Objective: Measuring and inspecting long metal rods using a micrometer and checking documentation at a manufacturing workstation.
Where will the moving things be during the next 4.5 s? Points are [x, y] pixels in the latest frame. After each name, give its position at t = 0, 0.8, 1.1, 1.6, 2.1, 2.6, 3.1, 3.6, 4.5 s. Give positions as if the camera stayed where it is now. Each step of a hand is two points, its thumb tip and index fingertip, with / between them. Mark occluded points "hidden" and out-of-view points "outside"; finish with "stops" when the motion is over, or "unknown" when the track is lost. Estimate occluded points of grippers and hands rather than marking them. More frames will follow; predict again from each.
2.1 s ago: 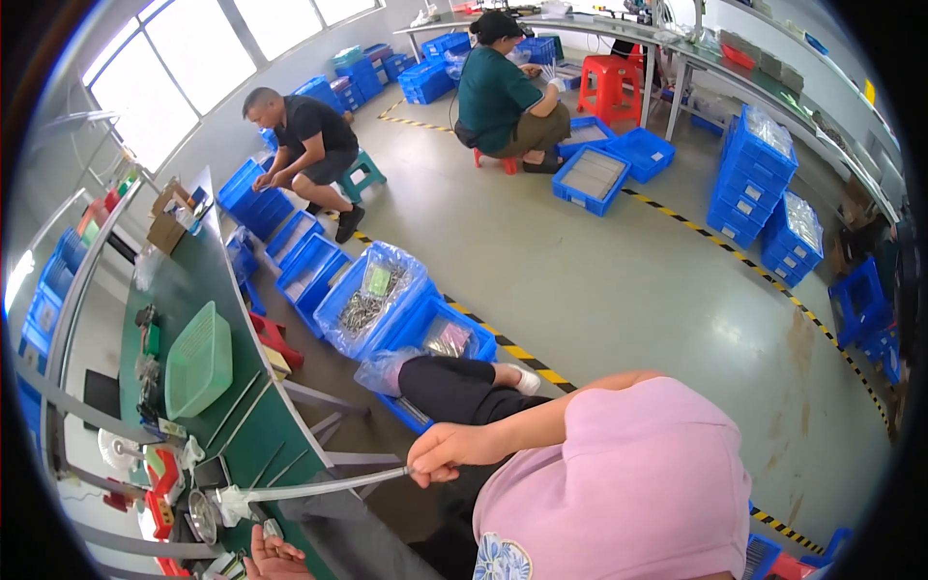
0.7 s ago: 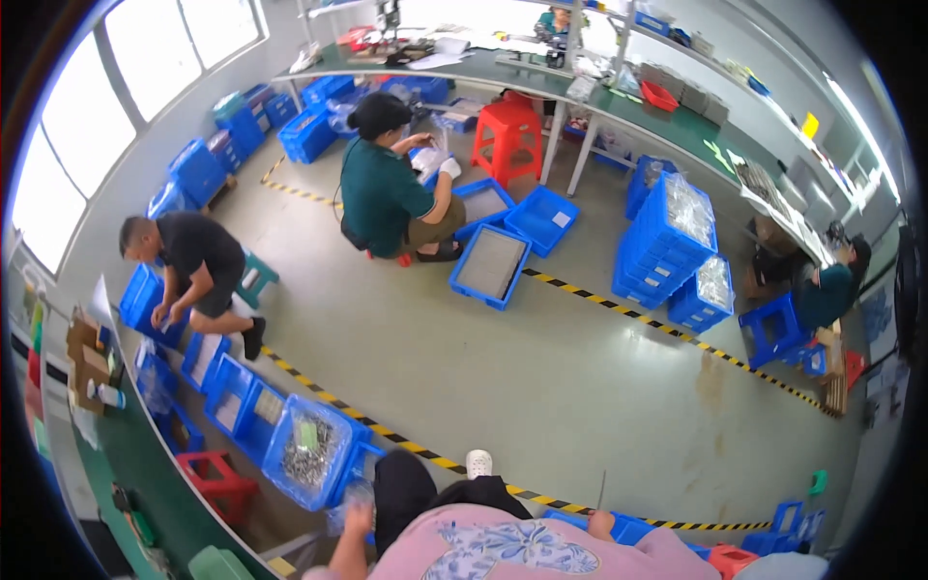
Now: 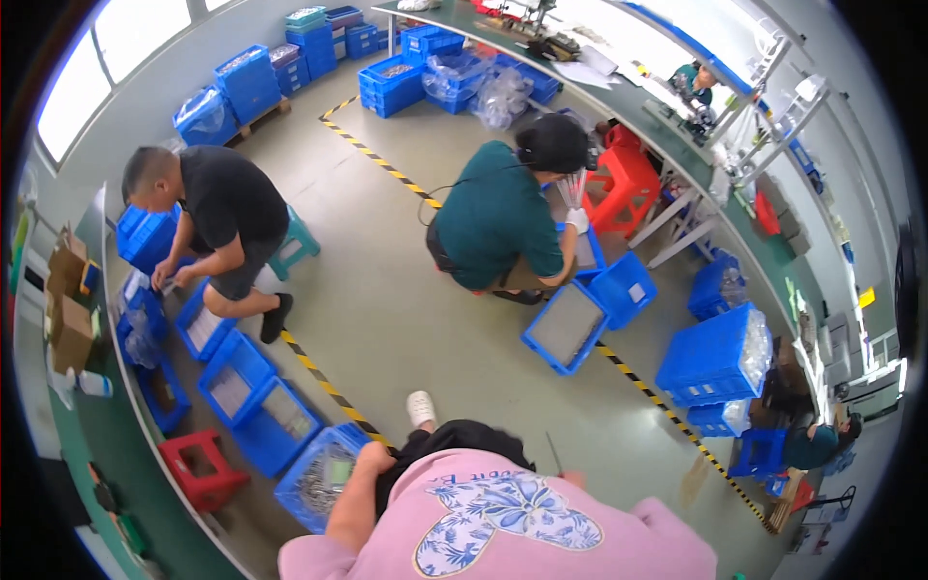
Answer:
long thin metal rod: [554, 454] [425, 83] [474, 42] [559, 19] [612, 32] [651, 59] [659, 82] [661, 83] [673, 71]
left hand: [394, 463]/[388, 460] [338, 307]/[335, 315] [333, 226]/[327, 229] [425, 85]/[420, 93] [548, 89]/[550, 90] [612, 115]/[622, 112] stops
right hand: [555, 481]/[554, 484] [454, 174]/[446, 180] [493, 129]/[482, 131] [554, 100]/[548, 99] [593, 105]/[587, 104] [634, 113]/[630, 111] [655, 112]/[651, 112] [659, 111]/[651, 114] [639, 148]/[652, 153]

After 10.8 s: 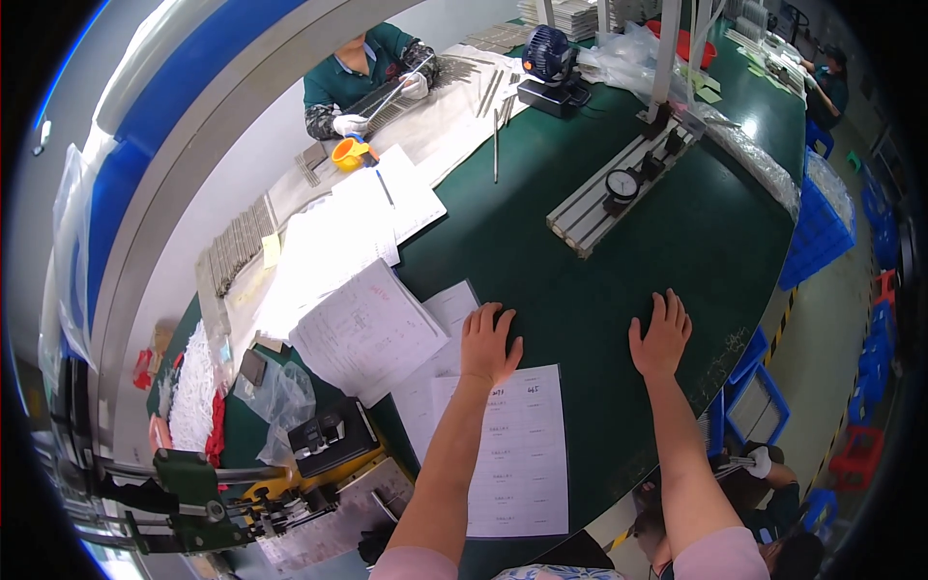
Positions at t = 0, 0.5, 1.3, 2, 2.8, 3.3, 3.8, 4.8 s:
long thin metal rod: [394, 91] [394, 91] [394, 91] [394, 91] [401, 130] [371, 150] outside hidden

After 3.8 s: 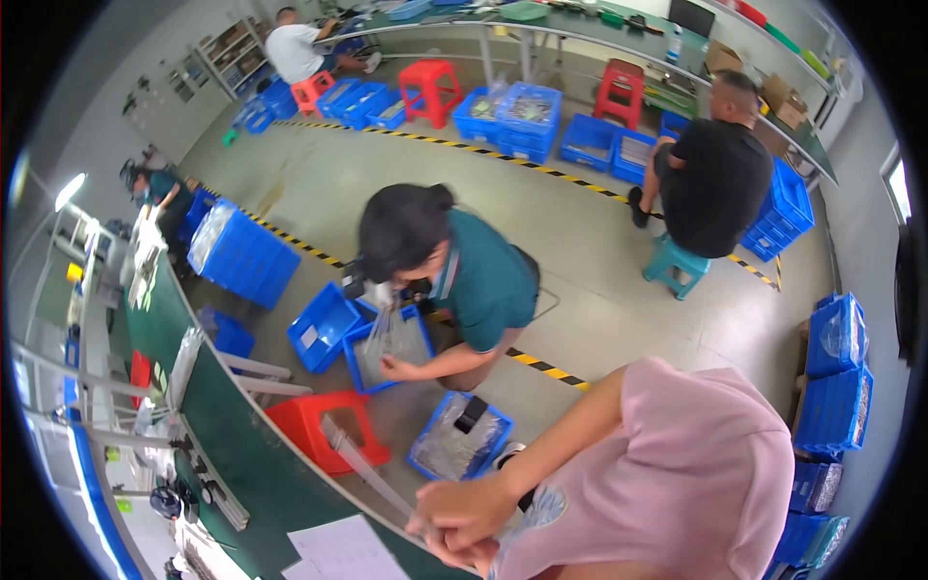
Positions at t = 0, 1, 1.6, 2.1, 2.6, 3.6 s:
long thin metal rod: [374, 478] [622, 80] [484, 40] [416, 34] [441, 3] hidden
left hand: [431, 569]/[427, 563] outside outside outside [387, 26]/[383, 25] [408, 42]/[403, 42]
right hand: [445, 541]/[425, 532] [644, 147]/[646, 161] [507, 80]/[508, 87] [438, 70]/[441, 76] [460, 27]/[463, 28] [450, 32]/[449, 31]

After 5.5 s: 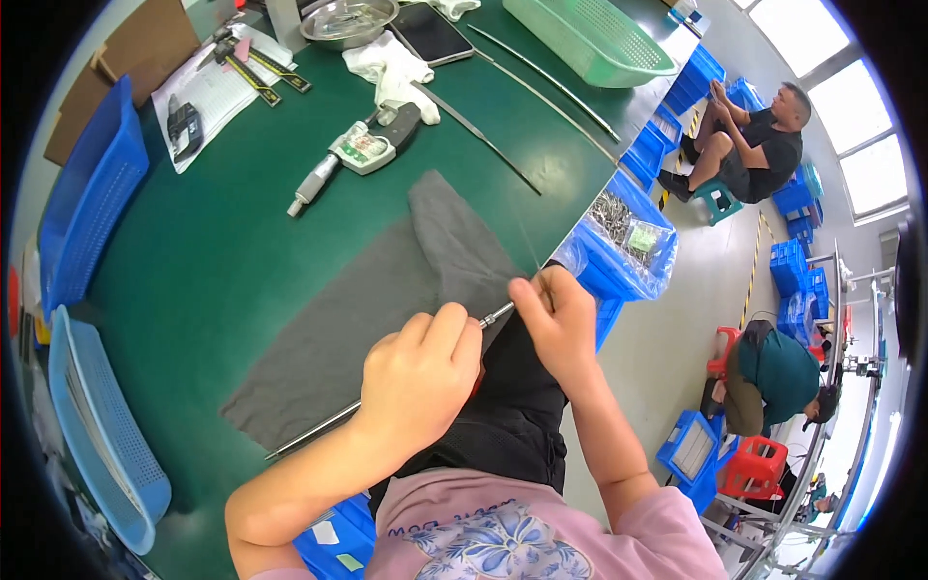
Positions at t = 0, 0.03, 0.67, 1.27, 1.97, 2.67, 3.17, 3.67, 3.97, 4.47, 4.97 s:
long thin metal rod: [399, 386] [402, 385] [383, 353] [365, 325] [367, 329] [371, 321] [373, 327] [370, 329] [378, 326] [401, 330] [387, 330]
small flat metal file: [538, 270] [540, 270] hidden hidden hidden hidden hidden hidden hidden [475, 162] [402, 418]
left hand: [463, 343]/[462, 340] [462, 342]/[464, 336] [498, 313]/[486, 307] [498, 277]/[482, 264] [501, 277]/[486, 267] [503, 272]/[486, 263] [506, 273]/[487, 270] [499, 275]/[485, 269] [501, 275]/[488, 268] [495, 293]/[486, 292] [494, 293]/[477, 287]
right hand: [530, 289]/[538, 296] [527, 289]/[536, 296] [539, 281]/[535, 288] [497, 153]/[502, 170] [492, 177]/[482, 179] [489, 181]/[487, 174] [495, 182]/[494, 172] [487, 190]/[485, 187] [491, 189]/[492, 180] [517, 186]/[496, 189] [483, 387]/[457, 352]

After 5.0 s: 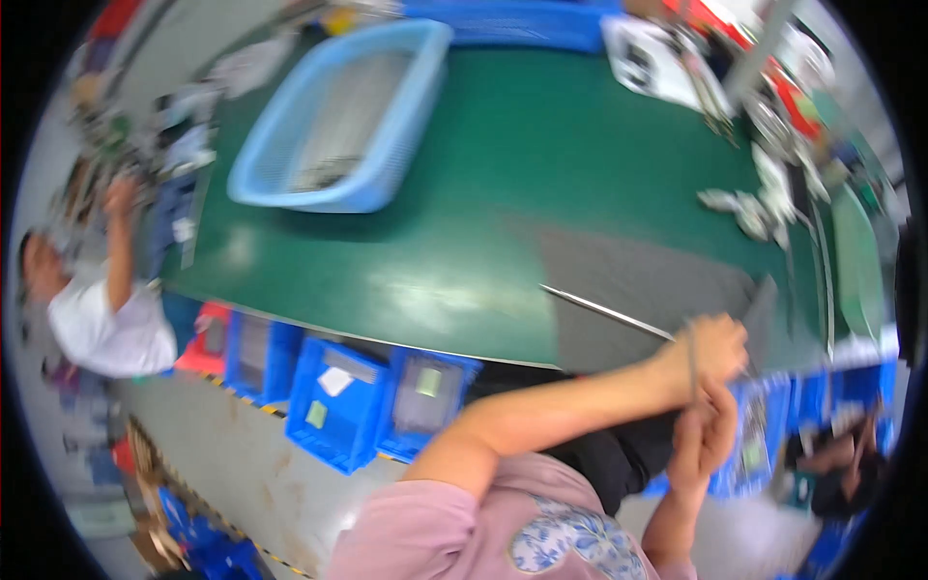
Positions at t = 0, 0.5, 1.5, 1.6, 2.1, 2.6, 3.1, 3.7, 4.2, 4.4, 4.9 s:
long thin metal rod: [647, 328] [665, 313] [630, 333] [641, 338] [643, 344] [642, 345] [636, 343] [645, 352] [637, 347] [641, 351] [645, 350]
small flat metal file: [693, 370] [730, 371] [728, 396] [723, 400] [706, 387] [707, 378] [701, 386] [718, 401] [708, 389] [713, 370] [701, 380]
left hand: [723, 377]/[718, 364] [730, 347]/[720, 339] [701, 373]/[701, 367] [703, 375]/[706, 370] [701, 376]/[704, 372] [698, 378]/[702, 374] [698, 377]/[700, 376] [707, 393]/[708, 389] [699, 385]/[701, 380] [698, 383]/[703, 379] [695, 378]/[700, 374]
right hand: [694, 412]/[705, 378] [704, 381]/[717, 344] [712, 439]/[727, 418] [707, 443]/[722, 422] [683, 435]/[708, 410] [679, 428]/[703, 401] [682, 423]/[697, 402] [700, 426]/[714, 407] [686, 426]/[705, 403] [686, 419]/[705, 394] [677, 425]/[702, 396]

